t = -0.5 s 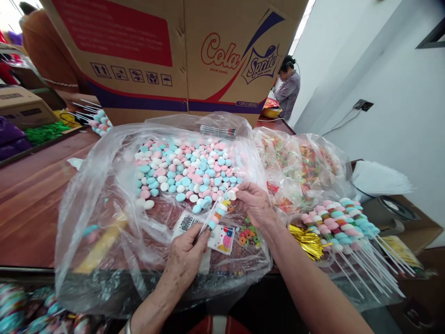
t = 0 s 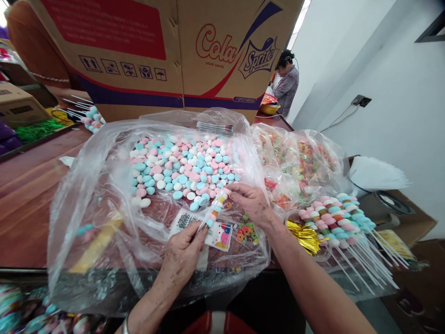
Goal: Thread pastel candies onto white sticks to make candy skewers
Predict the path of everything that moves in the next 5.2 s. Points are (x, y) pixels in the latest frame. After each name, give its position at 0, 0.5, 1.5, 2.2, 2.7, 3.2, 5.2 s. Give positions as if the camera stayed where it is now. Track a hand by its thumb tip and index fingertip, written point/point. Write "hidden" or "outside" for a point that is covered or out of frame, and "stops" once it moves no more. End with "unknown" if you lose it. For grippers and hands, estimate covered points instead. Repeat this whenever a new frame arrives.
candy skewer with yellow ring: (216, 209) (216, 208) (211, 210) (214, 209) (215, 210) (222, 213) (356, 209)
thin white stick: (204, 218) (203, 216) (199, 214) (201, 215) (202, 215) (208, 220) (196, 208)
white round candy: (225, 190) (225, 192) (219, 196) (220, 198) (222, 198) (231, 202) hidden
left hand: (207, 229)/(209, 234) (205, 230)/(207, 235) (204, 228)/(200, 242) (205, 228)/(201, 244) (205, 229)/(201, 244) (209, 233)/(208, 242) (204, 222)/(203, 219)
right hand: (228, 194)/(224, 189) (229, 193)/(224, 186) (236, 198)/(229, 183) (247, 222)/(242, 225) (238, 242)/(235, 246) (240, 197)/(238, 194) (350, 198)/(347, 191)

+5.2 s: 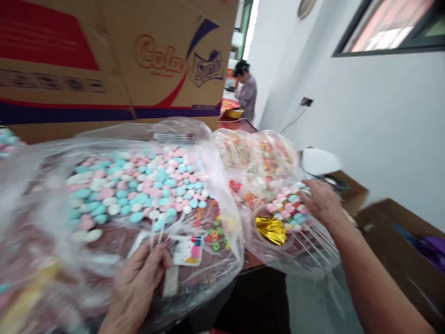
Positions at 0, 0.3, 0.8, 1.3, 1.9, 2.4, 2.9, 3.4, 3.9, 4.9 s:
white stick for skewer with green ring: (161, 232) (158, 238) (161, 232) (161, 232) (169, 229) (177, 227) (173, 229) (166, 234) (165, 234) (178, 231)
thin white stick: (152, 233) (147, 243) (150, 241) (150, 242) (157, 237) (166, 232) (167, 234) (162, 236) (155, 240) (169, 234)
blue and white round candy: hidden hidden hidden (183, 217) (185, 208) (187, 205) (182, 205) (173, 221) (168, 227) (178, 231)
left hand: (161, 246)/(164, 243) (160, 249)/(162, 257) (156, 249)/(161, 259) (157, 249)/(160, 264) (161, 250)/(162, 268) (166, 251)/(165, 269) (167, 250)/(167, 266) (165, 250)/(165, 269) (162, 250)/(161, 269) (167, 253)/(168, 267)
right hand: (298, 188)/(296, 182) (234, 188)/(228, 185) (193, 213)/(186, 211) (188, 216)/(185, 214) (185, 213)/(184, 209) (187, 206)/(191, 199) (185, 212)/(184, 205) (178, 227)/(169, 223) (193, 227)/(192, 230) (192, 207)/(193, 206)

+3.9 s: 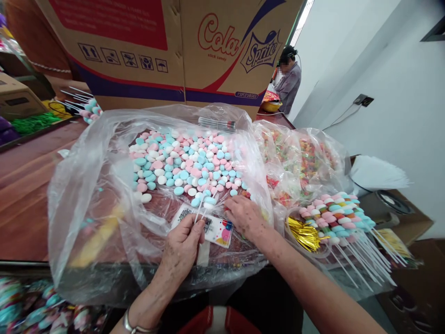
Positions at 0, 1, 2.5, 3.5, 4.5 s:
white stick for skewer with green ring: (207, 208) (218, 209) (211, 206) (213, 206) (218, 210)
thin white stick: (198, 211) (210, 209) (202, 208) (202, 210) (212, 209)
blue and white round candy: (209, 202) (218, 209) (211, 206) (213, 206) (218, 210)
orange ring candy: hidden (233, 190) (218, 198) (217, 198) (223, 203)
right hand: (229, 209)/(226, 211) (234, 190)/(232, 189) (231, 188)/(230, 187) (235, 200)/(229, 198) (234, 191)/(232, 186)

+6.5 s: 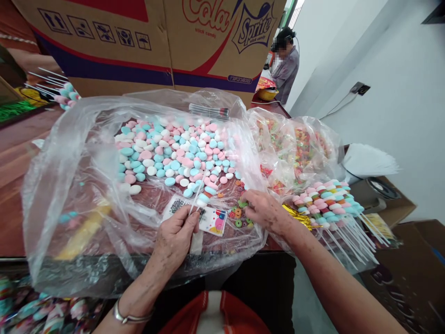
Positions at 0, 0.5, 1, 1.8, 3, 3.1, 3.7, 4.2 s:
white stick for skewer with green ring: (206, 195) (216, 205) (216, 203) (215, 206) (203, 194) stops
thin white stick: (195, 199) (208, 206) (207, 204) (208, 207) (193, 199) stops
blue and white round candy: (203, 199) (213, 209) (212, 207) (211, 210) (199, 202) stops
orange ring candy: (207, 195) (218, 204) (216, 202) (215, 207) (202, 196) stops
blue and pink round candy: (210, 189) (223, 199) (221, 197) (219, 203) (207, 191) stops
green ring candy: (243, 202) (234, 189) (230, 187) (224, 199) (211, 183) stops
left hand: (198, 214)/(195, 229) (204, 220)/(205, 228) (203, 218)/(205, 226) (204, 219)/(206, 226) (195, 214)/(193, 229) stops
right hand: (249, 208)/(243, 207) (233, 194)/(231, 185) (233, 190)/(229, 186) (228, 200)/(218, 199) (228, 177)/(222, 177) (228, 177)/(221, 176) (226, 179)/(220, 177) (221, 185)/(215, 183)

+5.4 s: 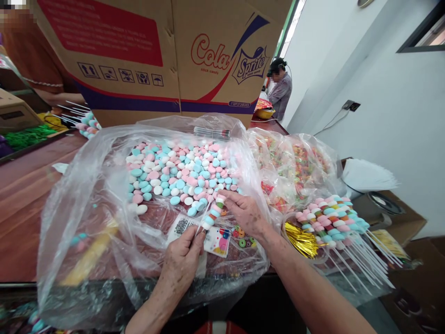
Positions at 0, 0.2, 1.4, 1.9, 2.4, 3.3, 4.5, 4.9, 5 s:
white stick for skewer with green ring: (213, 212) (213, 213) (325, 182) (345, 205) hidden hidden hidden hidden hidden
thin white stick: (203, 218) (203, 217) hidden (204, 212) (193, 215) (203, 213) stops
white and pink round candy: (221, 199) (219, 202) (325, 170) hidden hidden hidden hidden hidden hidden
right hand: (225, 200)/(216, 191) (223, 205)/(214, 194) (322, 187)/(323, 162) (337, 192)/(336, 180) (211, 198)/(205, 197) (234, 193)/(229, 196) (229, 204)/(224, 200) (223, 212)/(220, 211) (222, 213)/(218, 212)

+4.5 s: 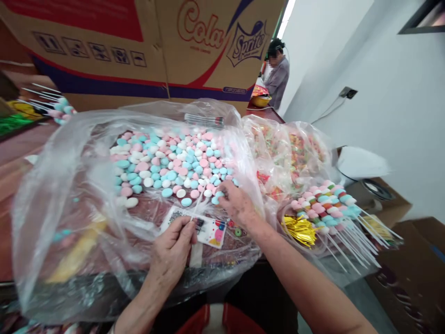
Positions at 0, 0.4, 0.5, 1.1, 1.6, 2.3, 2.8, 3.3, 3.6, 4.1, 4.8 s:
thin white stick: (197, 205) (196, 206) (196, 206) (209, 206) (208, 207) (198, 218) (202, 214) (203, 214) (203, 214) (207, 214) (216, 214)
blue round candy: (219, 195) (213, 200) (213, 200) (222, 186) (219, 187) (199, 211) (204, 210) (204, 210) (205, 210) (208, 211) (213, 217)
left hand: (194, 223)/(194, 236) (194, 224)/(195, 235) (193, 224)/(195, 235) (197, 227)/(201, 224) (198, 226)/(201, 225) (198, 226)/(200, 232) (199, 226)/(199, 235) (199, 226)/(200, 233) (199, 226)/(200, 234) (201, 228)/(203, 232) (203, 232)/(207, 233)
right hand: (222, 195)/(218, 191) (216, 203)/(213, 202) (216, 204)/(211, 203) (224, 183)/(227, 181) (221, 187)/(223, 183) (206, 210)/(199, 206) (240, 221)/(235, 224) (237, 225)/(234, 225) (239, 226)/(231, 226) (240, 218)/(234, 219) (237, 197)/(235, 195)

